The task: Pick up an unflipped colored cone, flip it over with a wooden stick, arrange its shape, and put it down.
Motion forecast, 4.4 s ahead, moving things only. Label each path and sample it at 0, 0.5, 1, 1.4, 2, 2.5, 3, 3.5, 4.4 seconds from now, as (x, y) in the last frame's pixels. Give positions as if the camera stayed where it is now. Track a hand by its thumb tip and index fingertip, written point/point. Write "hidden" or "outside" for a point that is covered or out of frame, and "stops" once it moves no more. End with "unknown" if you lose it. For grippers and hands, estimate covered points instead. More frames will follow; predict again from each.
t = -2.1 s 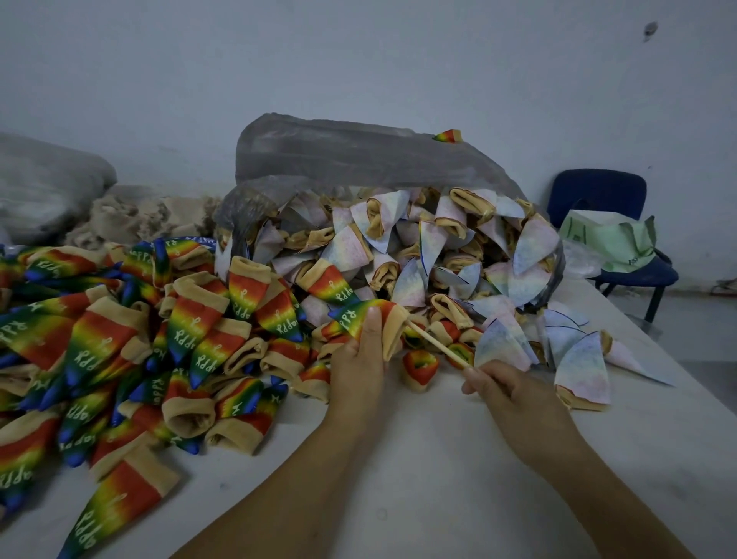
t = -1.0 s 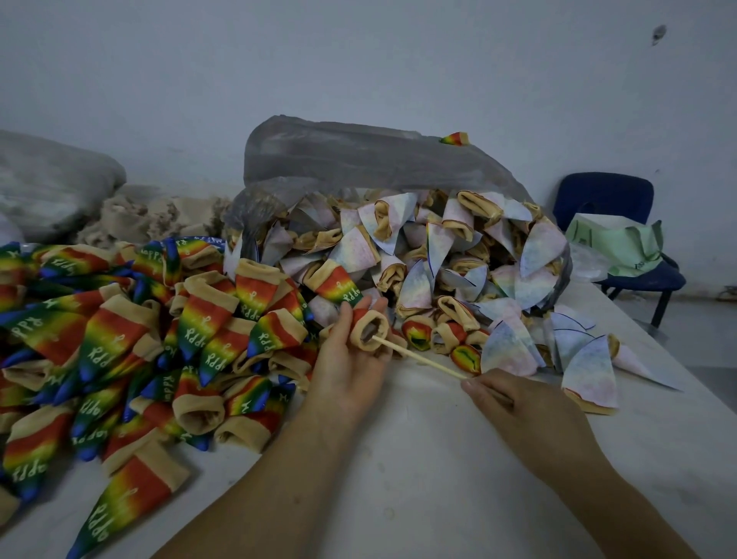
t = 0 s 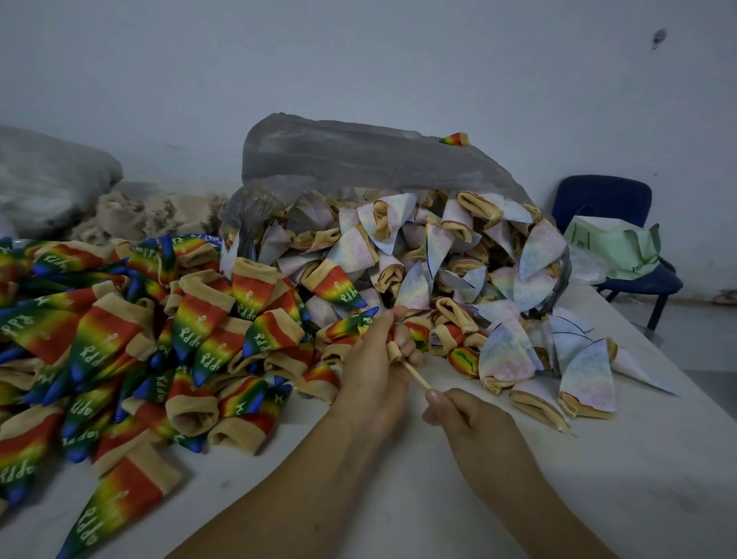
wooden stick: (417, 376) (421, 378) (417, 379) (426, 369) (430, 377) (439, 372) (445, 366) (452, 364) (467, 368)
rainbow fabric cone with lettering: (393, 348) (363, 330) (380, 319) (372, 331) (387, 328) (394, 338) (400, 341) (404, 346) (411, 363)
left hand: (393, 311)/(408, 315) (380, 305)/(377, 318) (403, 303)/(416, 346) (403, 314)/(406, 349) (422, 308)/(422, 366) (396, 313)/(417, 365) (405, 314)/(406, 317) (394, 312)/(418, 312) (422, 329)/(449, 338)
right hand: (432, 389)/(427, 421) (444, 392)/(451, 417) (425, 385)/(413, 432) (458, 389)/(452, 403) (439, 389)/(427, 418) (460, 387)/(454, 417) (466, 382)/(462, 401) (482, 379)/(468, 365) (488, 375)/(470, 363)

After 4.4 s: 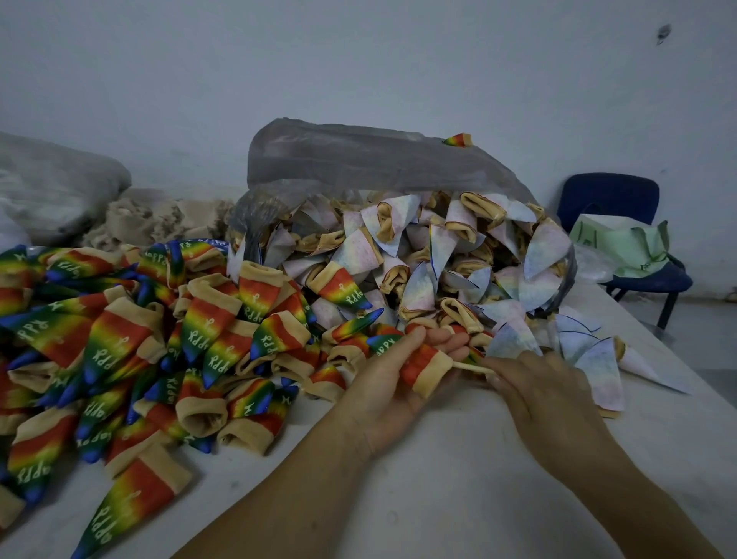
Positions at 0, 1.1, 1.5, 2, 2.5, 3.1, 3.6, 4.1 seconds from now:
wooden stick: (472, 368) (470, 367) (451, 365) (463, 368) (457, 372) (459, 371) (479, 317) (486, 321)
rainbow fabric cone with lettering: (417, 363) (417, 343) (388, 333) (414, 344) (410, 342) (359, 324) (433, 344) (448, 373)
left hand: (427, 329)/(454, 338) (423, 326)/(440, 362) (400, 313)/(409, 350) (411, 325)/(427, 380) (415, 321)/(431, 376) (367, 309)/(382, 328) (448, 341)/(450, 340) (453, 340)/(457, 350)
right hand: (493, 374)/(475, 362) (485, 378)/(473, 381) (474, 378)/(468, 386) (476, 374)/(470, 402) (469, 377)/(459, 397) (484, 390)/(502, 413) (470, 360)/(471, 385) (466, 370)/(468, 380)

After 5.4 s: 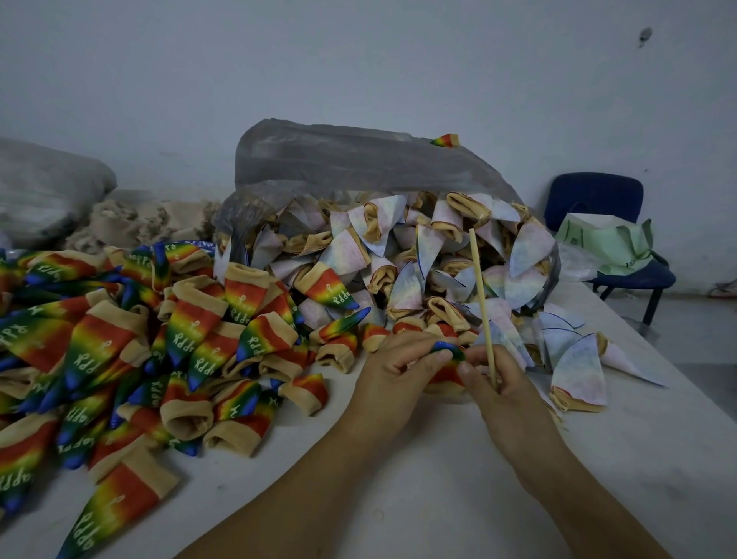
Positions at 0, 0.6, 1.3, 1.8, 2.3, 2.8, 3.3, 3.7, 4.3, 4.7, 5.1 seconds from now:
wooden stick: (483, 305) (473, 311) (504, 303) (537, 301) (485, 306) (467, 300) (496, 306) (480, 313) (409, 348) (500, 305) (476, 317)
rainbow fabric cone with lettering: (446, 367) (436, 371) (460, 374) (484, 378) (462, 370) (446, 356) (334, 283) (281, 267) stops
half-turned rainbow cone with tan cuff: (375, 337) (375, 337) (375, 337) (375, 337) (375, 337) (375, 337) (375, 337) (401, 347) (378, 340) (398, 344) hidden
rainbow fabric cone with pale lining: (504, 343) (504, 343) (504, 343) (504, 343) (504, 343) (504, 343) (504, 343) (504, 343) (504, 343) (489, 354) (461, 380)
left hand: (445, 348)/(461, 335) (439, 332)/(446, 335) (464, 377)/(456, 391) (473, 375)/(457, 412) (452, 355)/(453, 382) (432, 334)/(450, 368) (313, 288)/(366, 286) (389, 356)/(392, 317) (370, 311)/(391, 340) (393, 346)/(405, 322) (431, 348)/(433, 334)
right hand: (460, 359)/(460, 359) (451, 364)/(452, 364) (469, 352)/(454, 348) (497, 341)/(482, 339) (479, 348)/(459, 361) (462, 349)/(444, 383) (482, 351)/(487, 396) (476, 357)/(490, 406) (460, 378)/(481, 419) (498, 348)/(502, 340) (492, 360)/(487, 365)

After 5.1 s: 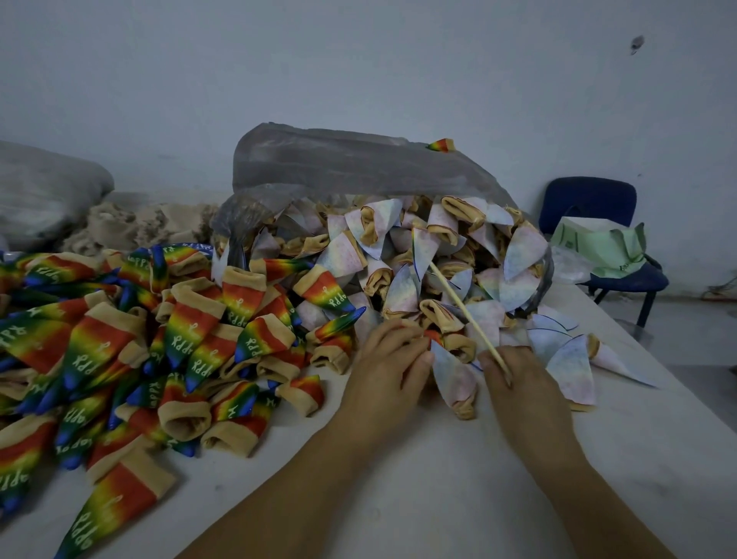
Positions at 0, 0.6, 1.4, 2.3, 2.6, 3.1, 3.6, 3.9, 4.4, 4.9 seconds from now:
wooden stick: (470, 319) (401, 338) (445, 316) (489, 300) (501, 300) (494, 299) (504, 298) (519, 303) (462, 309) (399, 348)
rainbow fabric cone with pale lining: (455, 380) (415, 354) (444, 356) (452, 359) (450, 358) (473, 367) (459, 359) (468, 342) (431, 373) (357, 335)
left hand: (425, 349)/(428, 336) (409, 330)/(418, 357) (442, 348)/(461, 341) (445, 343)/(460, 349) (446, 330)/(462, 334) (458, 359)/(466, 368) (439, 351)/(457, 343) (462, 323)/(458, 298) (447, 340)/(438, 318) (354, 300)/(371, 312)
right hand: (486, 361)/(481, 366) (422, 390)/(413, 351) (452, 357)/(449, 367) (473, 346)/(458, 360) (474, 342)/(457, 357) (489, 343)/(482, 361) (483, 346)/(474, 359) (485, 345)/(472, 377) (449, 357)/(438, 379) (465, 378)/(459, 409)

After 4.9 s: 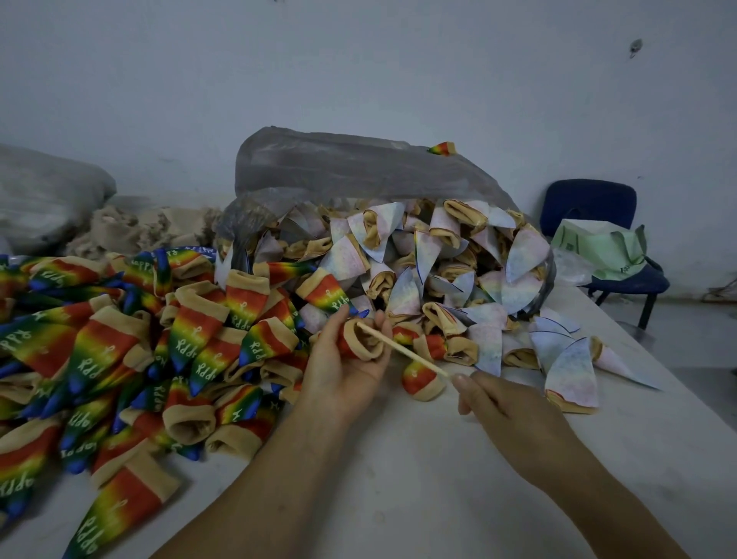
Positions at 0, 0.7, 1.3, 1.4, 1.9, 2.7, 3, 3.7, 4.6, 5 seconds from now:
wooden stick: (403, 350) (408, 379) (424, 367) (429, 374) (417, 375) (424, 387) (428, 377) (427, 371) (422, 366) (450, 362)
rainbow fabric cone with pale lining: (362, 338) (380, 352) (384, 352) (376, 362) (376, 347) (394, 372) (388, 360) (397, 330) (398, 325) (406, 335)
left hand: (358, 303)/(375, 315) (376, 307)/(386, 330) (381, 300)/(382, 334) (377, 301)/(365, 350) (374, 310)/(392, 335) (388, 309)/(405, 329) (391, 312)/(407, 332) (369, 304)/(413, 309) (382, 322)/(405, 339) (394, 321)/(423, 347)
right hand: (470, 380)/(463, 411) (423, 381)/(423, 424) (460, 382)/(454, 387) (453, 381)/(451, 396) (434, 385)/(427, 392) (429, 388)/(418, 416) (460, 390)/(447, 389) (441, 373)/(418, 418) (427, 371)/(424, 419) (466, 374)/(469, 394)

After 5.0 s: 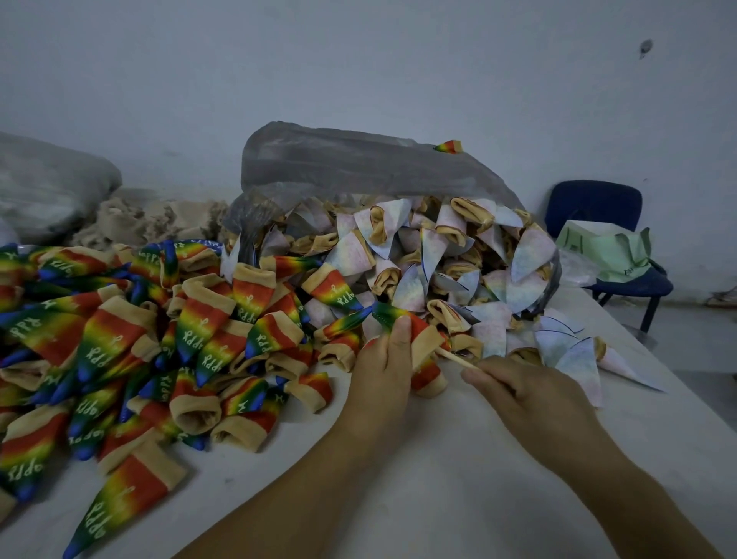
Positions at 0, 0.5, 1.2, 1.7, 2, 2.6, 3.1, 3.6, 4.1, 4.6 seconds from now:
wooden stick: (456, 360) (446, 363) (447, 362) (444, 367) (432, 376) (430, 374) (445, 361) (454, 361) (446, 368) (457, 366)
rainbow fabric cone with pale lining: (412, 332) (411, 332) (399, 333) (404, 339) (400, 350) (407, 340) (406, 333) (405, 339) (410, 335) (404, 344)
left hand: (401, 317)/(429, 344) (400, 320)/(420, 329) (387, 314)/(401, 317) (392, 310)/(410, 313) (370, 313)/(384, 299) (399, 311)/(425, 333) (382, 306)/(397, 310) (396, 314)/(423, 355) (408, 316)/(426, 343) (396, 318)/(417, 353)
right hand: (472, 372)/(474, 392) (450, 376)/(446, 395) (466, 380)/(466, 394) (458, 381)/(443, 400) (442, 383)/(436, 422) (439, 374)/(435, 426) (467, 370)/(458, 366) (473, 375)/(464, 366) (452, 372)/(436, 392) (479, 372)/(464, 375)

